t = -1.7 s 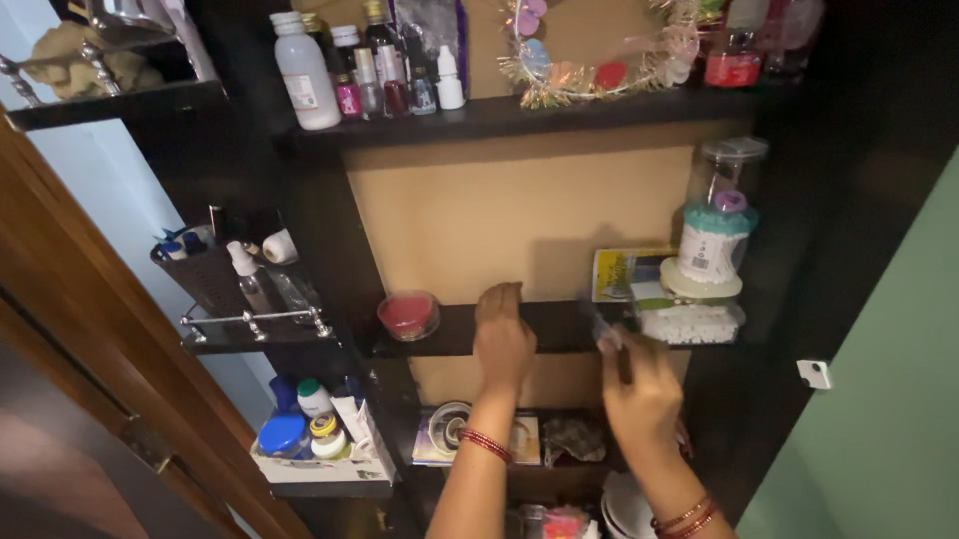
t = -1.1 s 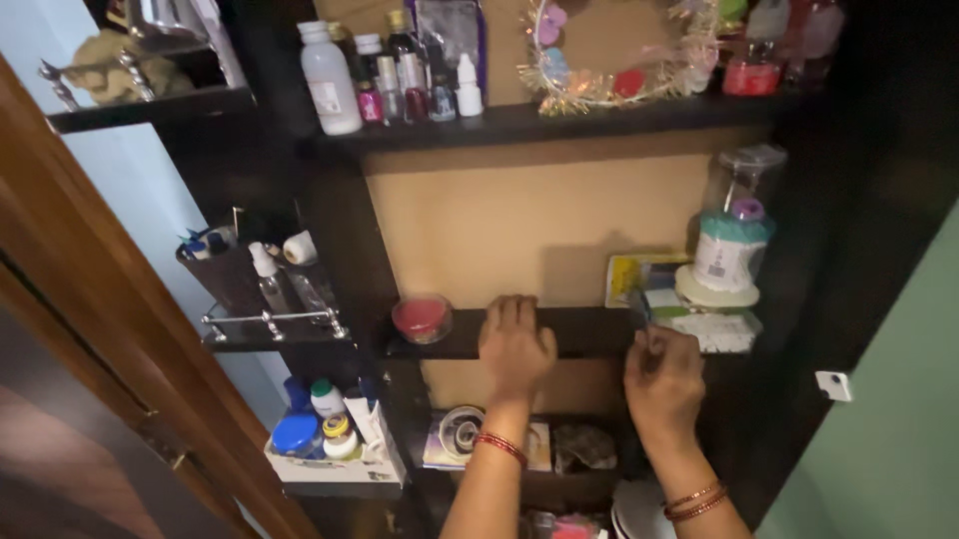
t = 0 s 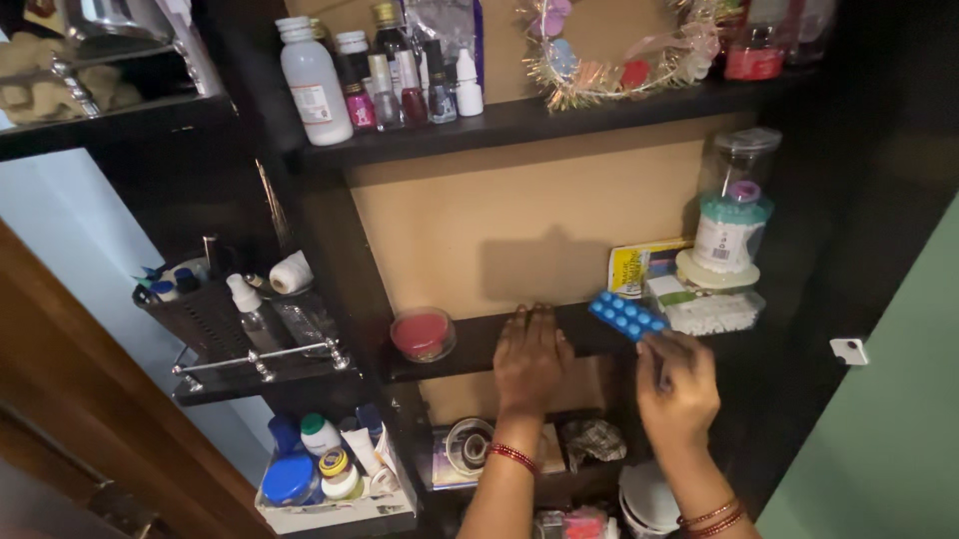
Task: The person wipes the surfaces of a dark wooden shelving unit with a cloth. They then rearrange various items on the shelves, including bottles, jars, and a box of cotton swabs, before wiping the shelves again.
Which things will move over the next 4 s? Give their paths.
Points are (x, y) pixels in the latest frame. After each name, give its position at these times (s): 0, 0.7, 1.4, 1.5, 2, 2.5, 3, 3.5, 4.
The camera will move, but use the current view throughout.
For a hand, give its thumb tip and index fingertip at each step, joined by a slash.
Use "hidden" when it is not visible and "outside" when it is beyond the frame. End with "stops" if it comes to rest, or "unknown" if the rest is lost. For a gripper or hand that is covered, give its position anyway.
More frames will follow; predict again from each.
blue pill blister strip: (626, 316) (644, 309) (630, 319) (633, 321) (642, 306) (621, 328) (620, 328) (636, 302) (606, 293)
right hand: (645, 348)/(651, 338) (646, 355)/(641, 341) (640, 340)/(660, 335) (642, 334)/(658, 335) (655, 322)/(672, 324) (642, 332)/(676, 324) (624, 361)/(629, 328) (635, 304)/(652, 285) (619, 321)/(629, 282)

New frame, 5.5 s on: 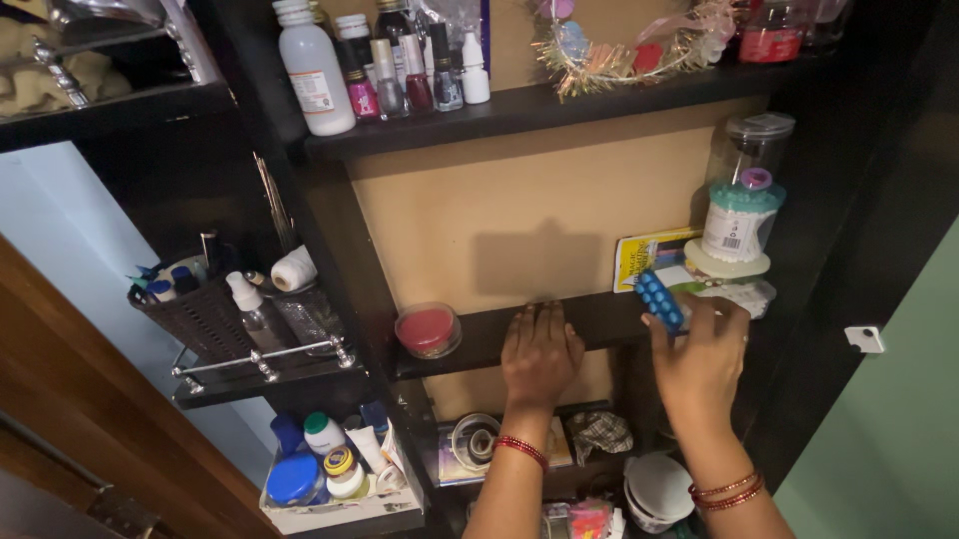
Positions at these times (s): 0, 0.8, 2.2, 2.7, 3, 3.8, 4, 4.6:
round red container: (427, 331) (427, 331) (531, 322) (519, 326) (519, 326) (539, 322) (523, 320) (523, 320)
left hand: (565, 323)/(553, 301) (563, 329)/(551, 301) (550, 345)/(503, 295) (434, 321)/(443, 308) (438, 327)/(442, 311) (442, 330)/(430, 305) stops
right hand: (651, 318)/(688, 291) (571, 357)/(576, 323) (573, 356)/(585, 327) (570, 357)/(581, 326) (565, 352)/(582, 321) (545, 341)/(594, 314) (498, 388)/(513, 343) (537, 356)/(549, 325)

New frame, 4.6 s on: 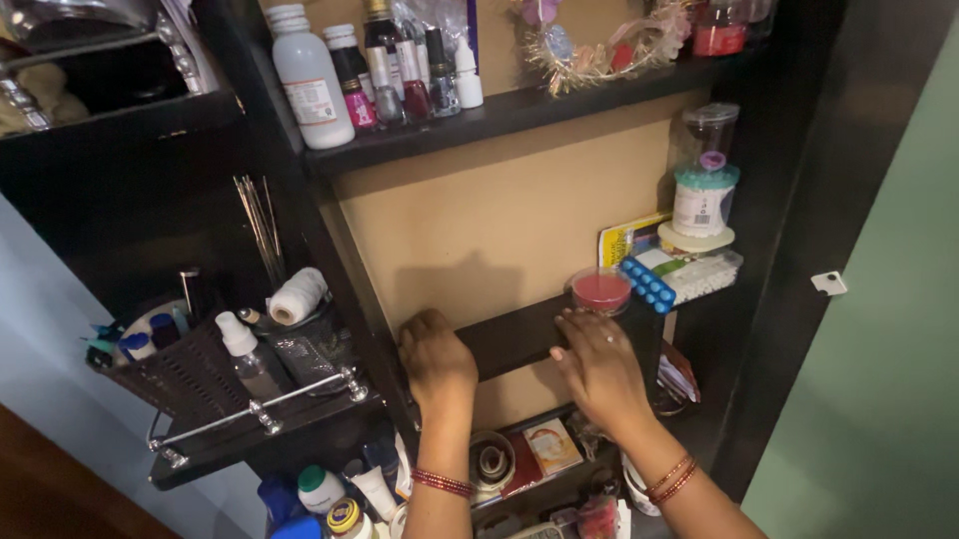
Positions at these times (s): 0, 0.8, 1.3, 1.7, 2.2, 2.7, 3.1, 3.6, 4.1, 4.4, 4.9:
blue pill blister strip: (647, 284) (645, 285) (634, 280) (639, 290) (646, 284) (638, 292) (640, 290) (640, 282) (654, 279) (667, 279) (682, 282)
round red container: (601, 292) (601, 292) (601, 292) (601, 292) (601, 292) (601, 292) (601, 292) (601, 292) (639, 275) (647, 274) (665, 276)
left hand: (446, 340)/(435, 323) (443, 342)/(436, 323) (444, 338)/(430, 319) (442, 340)/(433, 324) (443, 339)/(434, 322) (443, 342)/(431, 322) (442, 338)/(431, 320) (551, 308)/(541, 294) (630, 309)/(587, 271) (625, 309)/(580, 264) (636, 310)/(580, 261)
right hand: (558, 350)/(563, 318) (656, 316)/(675, 289) (625, 330)/(649, 293) (644, 322)/(667, 296) (666, 307)/(678, 292) (638, 315)/(675, 293) (642, 315)/(663, 288) (656, 303)/(670, 288) (661, 310)/(673, 285) (677, 323)/(700, 305) (642, 331)/(651, 292)

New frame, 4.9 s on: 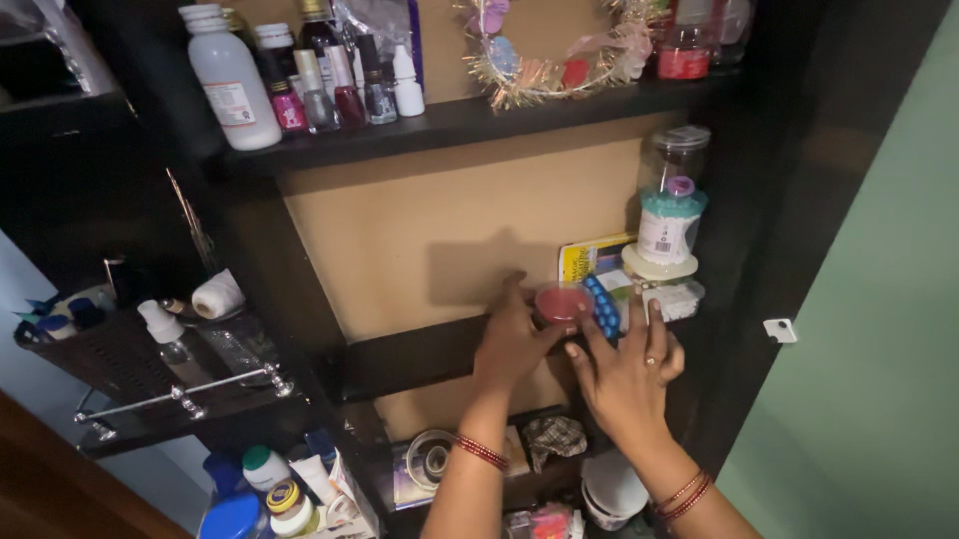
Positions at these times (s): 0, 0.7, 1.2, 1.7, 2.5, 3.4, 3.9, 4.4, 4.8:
clear jar with purple item inside: (676, 160) (666, 156) (603, 214) (562, 279) stops
cotton swab tub with teal lid: (668, 226) (668, 226) (668, 226) (668, 226) (652, 220) (505, 297) stops
left hand: (572, 328)/(525, 273) (574, 336)/(524, 272) (574, 327)/(528, 273) (575, 326)/(535, 278) (561, 317)/(534, 280) (456, 294)/(459, 287) (469, 293)/(465, 285) (474, 291)/(467, 284) (385, 309)/(370, 294)
right hand: (573, 350)/(587, 312) (654, 161)/(692, 136) (600, 220)/(632, 196) (571, 267)/(596, 236) (636, 235)/(660, 191) (511, 340)/(516, 285) (642, 280)/(662, 249) (639, 285)/(653, 265) (631, 283)/(649, 266)

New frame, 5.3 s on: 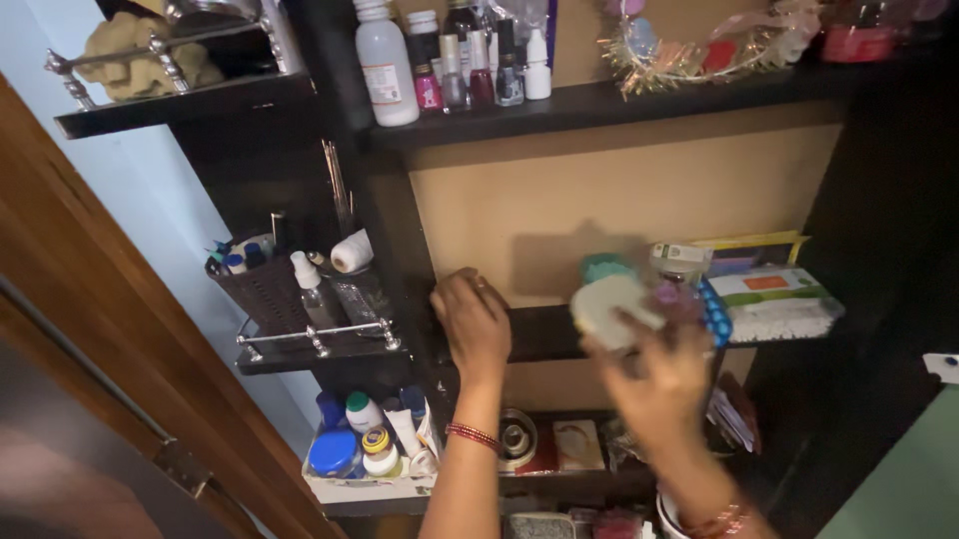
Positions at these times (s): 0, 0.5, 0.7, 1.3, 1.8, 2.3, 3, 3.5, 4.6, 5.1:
clear jar with purple item inside: (677, 274) (677, 274) (677, 274) (677, 274) (676, 250) (493, 296) stops
cotton swab tub with teal lid: (607, 269) (607, 269) (607, 269) (607, 269) (607, 269) (607, 269) (607, 269) (607, 269) (532, 288) (535, 288)
small box with cream lid: (614, 313) (546, 320) stops
left hand: (480, 281)/(474, 274) (483, 285)/(474, 275) (496, 287)/(493, 285) (525, 296)/(506, 289) (502, 288)/(492, 281) (455, 296)/(455, 270) (494, 309)/(474, 292) (529, 368)/(523, 346) (525, 343)/(508, 356) (505, 338)/(462, 310)
right hand: (594, 348)/(622, 313) (547, 353)/(560, 321) (545, 349)/(555, 321) (635, 296)/(687, 256) (644, 252)/(693, 218) (481, 306)/(500, 274) (565, 371)/(575, 351) (553, 366)/(560, 338) (522, 299)/(546, 266) (531, 311)/(564, 257)

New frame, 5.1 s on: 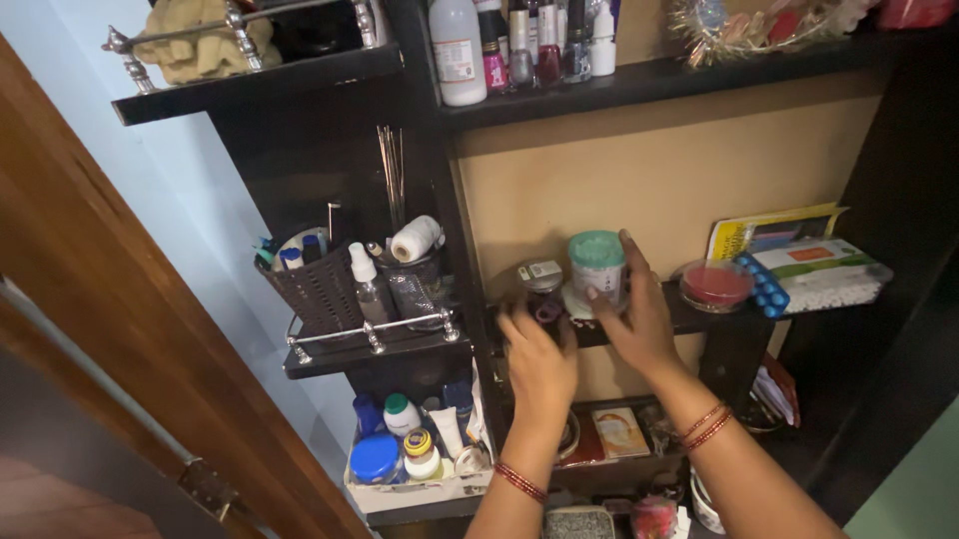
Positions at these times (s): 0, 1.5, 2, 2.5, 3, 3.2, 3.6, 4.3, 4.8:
clear jar with purple item inside: (542, 289) (557, 288) (557, 288) (554, 288) (554, 288) (555, 289) (557, 290) (661, 258) (887, 162)
cotton swab tub with teal lid: (598, 268) (846, 222) stops
small box with cream lid: (580, 304) (580, 304) (610, 298) (610, 299) (716, 268) (714, 266) (724, 264) stops
left hand: (565, 322)/(520, 295) (573, 316)/(535, 297) (574, 313)/(536, 295) (569, 312)/(527, 296) (572, 313)/(529, 293) (572, 313)/(533, 300) (579, 317)/(532, 296) (545, 297)/(537, 300) (549, 287)/(541, 294)
right hand: (596, 292)/(631, 234) (822, 247)/(907, 217) (599, 334)/(611, 292) (591, 320)/(631, 286) (702, 294)/(740, 262) (705, 288)/(735, 265) (619, 305)/(652, 258) (643, 286)/(683, 234) (861, 189)/outside

